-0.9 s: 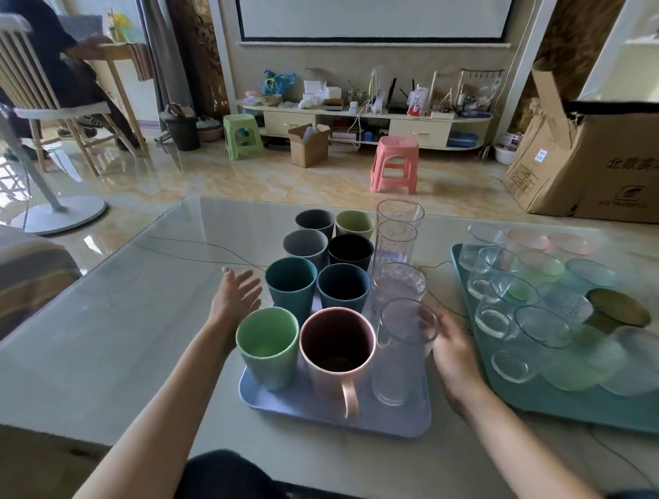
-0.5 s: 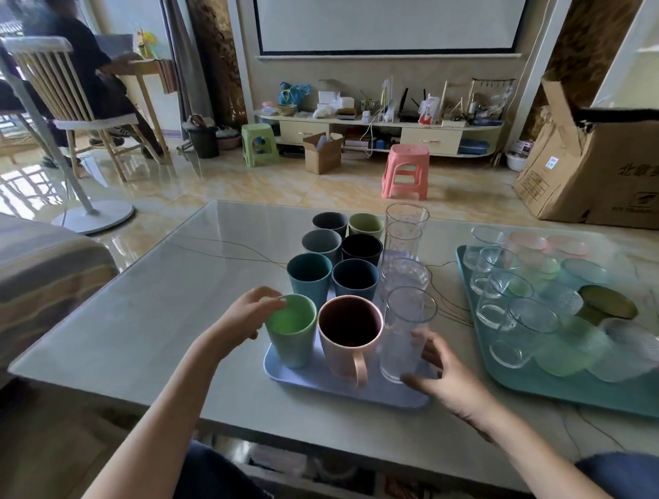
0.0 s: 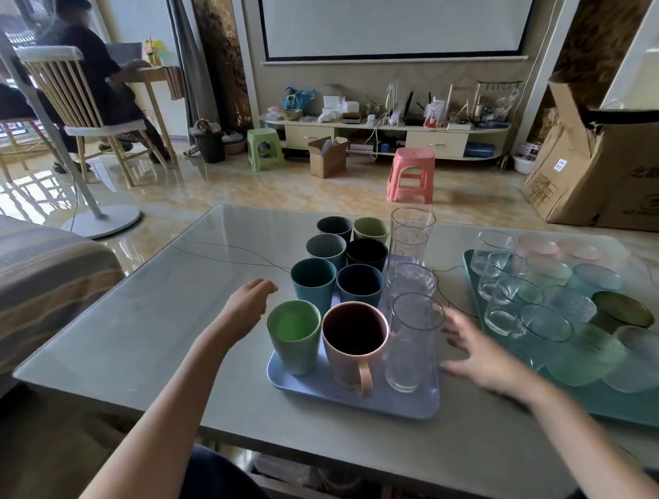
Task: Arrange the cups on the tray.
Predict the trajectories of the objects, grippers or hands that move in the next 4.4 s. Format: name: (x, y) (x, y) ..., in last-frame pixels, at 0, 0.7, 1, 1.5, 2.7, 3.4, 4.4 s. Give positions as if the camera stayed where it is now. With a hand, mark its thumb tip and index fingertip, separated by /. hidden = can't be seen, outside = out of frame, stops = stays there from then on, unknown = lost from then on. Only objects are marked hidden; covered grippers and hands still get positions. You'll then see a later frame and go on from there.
left hand: (272, 285)/(278, 291) (294, 278)/(297, 268) (293, 277)/(295, 269) (294, 262)/(295, 259) (310, 245)/(312, 257) (314, 248)/(320, 252) (289, 250)/(298, 249)
right hand: (431, 370)/(425, 310) (376, 259)/(374, 262) (376, 259)/(371, 263) (363, 230)/(363, 226) (340, 231)/(336, 230) (363, 228)/(365, 229) (451, 245)/(423, 224)

